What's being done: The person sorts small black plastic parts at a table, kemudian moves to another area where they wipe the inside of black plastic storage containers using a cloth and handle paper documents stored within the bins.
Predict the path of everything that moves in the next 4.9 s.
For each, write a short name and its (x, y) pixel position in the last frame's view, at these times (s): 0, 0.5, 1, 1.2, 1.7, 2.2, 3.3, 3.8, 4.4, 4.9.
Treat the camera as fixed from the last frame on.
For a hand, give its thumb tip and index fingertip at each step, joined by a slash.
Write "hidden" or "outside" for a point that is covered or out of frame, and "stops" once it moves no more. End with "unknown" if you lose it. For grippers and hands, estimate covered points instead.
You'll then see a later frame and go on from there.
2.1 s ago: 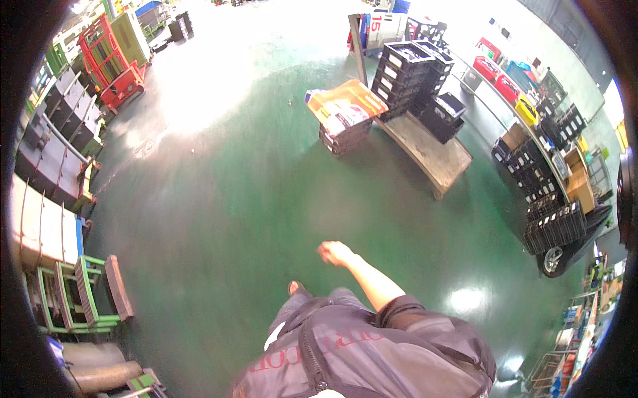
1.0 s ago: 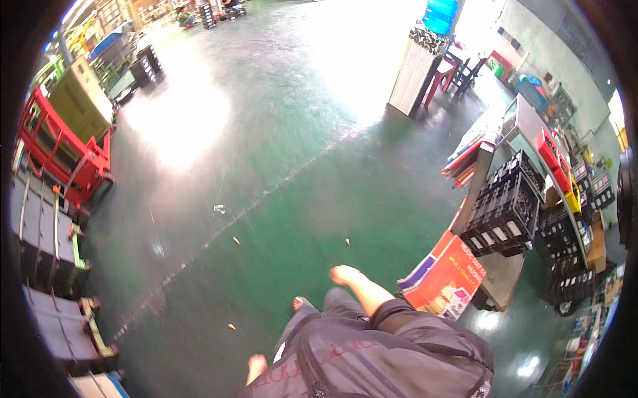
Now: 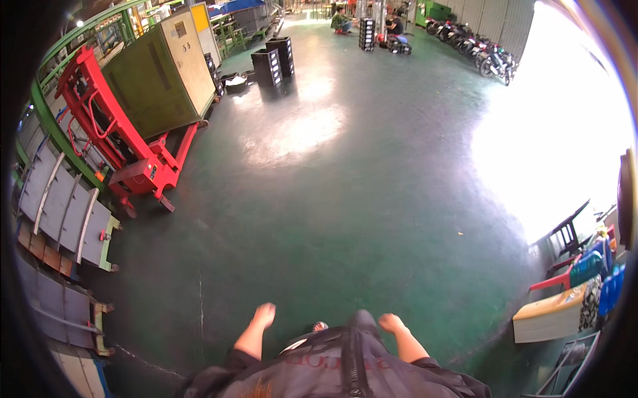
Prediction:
left hand: (272, 309)/(272, 309) (300, 201)/(299, 205) (287, 109)/(286, 112) (303, 65)/(303, 67) (294, 90)/(293, 92) (293, 34)/(294, 34) (281, 39)/(279, 39) stops
right hand: (378, 323)/(379, 323) (377, 170)/(378, 172) (354, 120)/(354, 122) (373, 123)/(374, 125) (322, 47)/(322, 47) (342, 63)/(343, 64) (283, 43)/(283, 43) (289, 45)/(290, 45) (283, 43)/(284, 44) (284, 43)/(284, 43)

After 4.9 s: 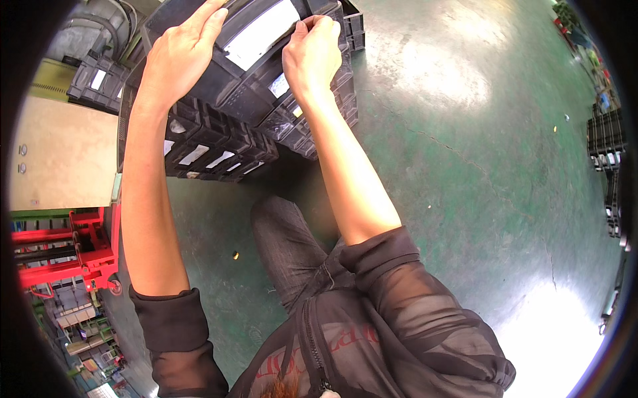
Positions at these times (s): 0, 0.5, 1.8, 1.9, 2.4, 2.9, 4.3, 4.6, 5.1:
left hand: (222, 8)/outside (226, 8)/outside (152, 31)/(161, 22) (156, 18)/(167, 10) (175, 12)/(184, 5) (158, 17)/(168, 17) (184, 7)/(192, 7) stops
right hand: (299, 22)/(309, 24) (302, 25)/(309, 23) (314, 67)/(320, 66) (313, 66)/(318, 65) (313, 67)/(321, 64) (319, 60)/(325, 58) (319, 61)/(327, 61) (319, 66)/(332, 64) (315, 71)/(321, 71)

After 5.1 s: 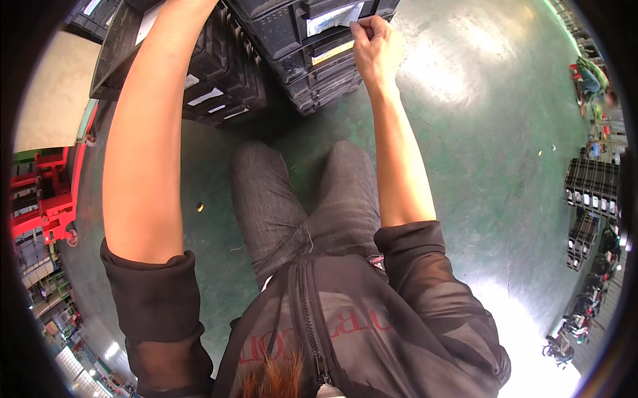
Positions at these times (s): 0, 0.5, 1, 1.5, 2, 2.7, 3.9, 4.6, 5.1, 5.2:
crumpled white label scraps: hidden hidden hidden hidden outside (283, 172) (184, 185) hidden hidden hidden
white adhesive label strip: (334, 20) (336, 21) (333, 21) (331, 39) (329, 154) (263, 189) hidden hidden hidden hidden
right hand: (353, 23)/(359, 26) (345, 36)/(366, 37) (349, 20)/(367, 24) (331, 59)/(339, 67) (345, 149)/(354, 142) (295, 176)/(284, 158) (214, 179)/(202, 150) (224, 96)/(233, 92) (230, 86)/(236, 95) (228, 89)/(235, 92)

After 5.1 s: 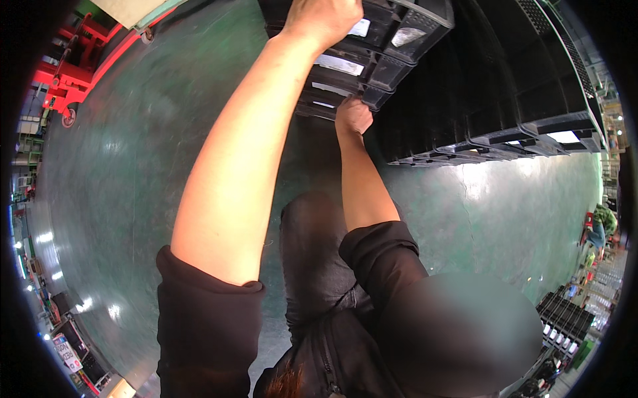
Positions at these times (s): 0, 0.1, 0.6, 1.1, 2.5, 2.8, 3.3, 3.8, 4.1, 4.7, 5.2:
small white label piece: (324, 103) (324, 103) (324, 103) hidden (274, 128) (341, 166) hidden hidden hidden hidden hidden
right hand: (353, 94)/(351, 106) (350, 95)/(353, 103) (350, 97)/(353, 105) (317, 101)/(324, 105) (290, 138)/(295, 138) (358, 175)/(363, 175) unknown

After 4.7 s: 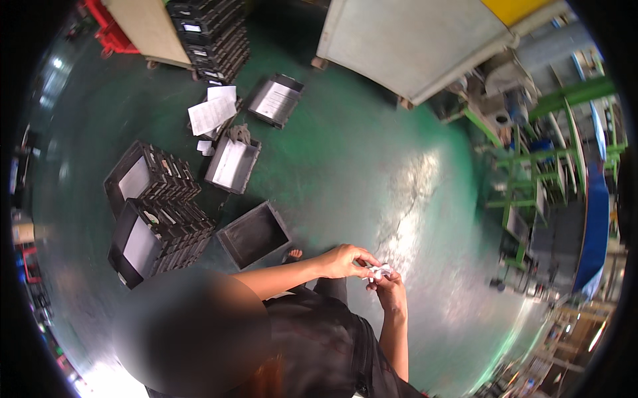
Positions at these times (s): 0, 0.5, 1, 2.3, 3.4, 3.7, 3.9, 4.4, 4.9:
white paper liner sheet: (229, 163) (229, 163) (229, 163) (235, 165) (204, 117) (231, 91) stops
crumpled white label scraps: (379, 272) (338, 134) (286, 99) (212, 100) hidden hidden hidden hidden hidden
left hand: (369, 276)/(378, 258) (338, 138)/(330, 134) (303, 98)/(286, 102) (238, 179)/(232, 193) (191, 123)/(188, 123) (204, 124)/(196, 133) (210, 136)/(205, 142) (223, 188)/(215, 194) (244, 192)/(238, 199)
right hand: (375, 272)/(373, 270) (340, 132)/(336, 137) (287, 96)/(283, 102) (221, 96)/(216, 96) (228, 104)/(225, 105) (260, 111)/(258, 113) (307, 110)/(305, 113) (268, 103)/(264, 106) (232, 101)/(223, 99)

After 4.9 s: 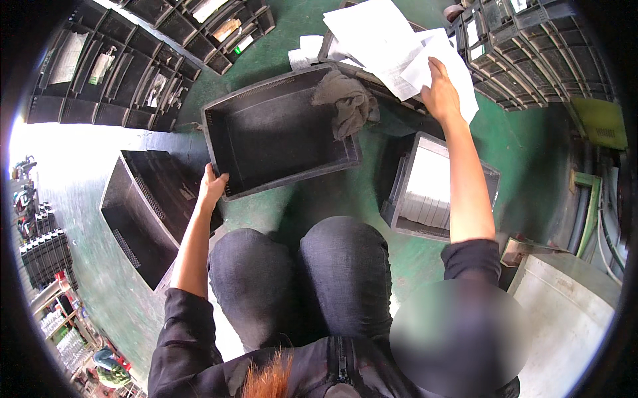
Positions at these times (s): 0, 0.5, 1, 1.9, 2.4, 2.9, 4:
shallow black plastic bin: (281, 129) (215, 133) (208, 113) (313, 152) (318, 153) stops
gray cleaning cloth: (346, 101) (368, 86) (426, 159) (276, 136) (290, 140) (364, 162) (295, 131)
left hand: (224, 169)/(215, 158) (188, 122)/(169, 128) (223, 111)/(195, 110) (242, 146)/(235, 139) (249, 147)/(239, 133) (249, 147)/(239, 135) (250, 145)/(239, 129)
right hand: (428, 87)/(428, 63) (394, 92)/(393, 89) (438, 138)/(441, 134) (275, 168)/(268, 149) (283, 144)/(283, 131) (364, 171)/(359, 165) (300, 142)/(290, 132)

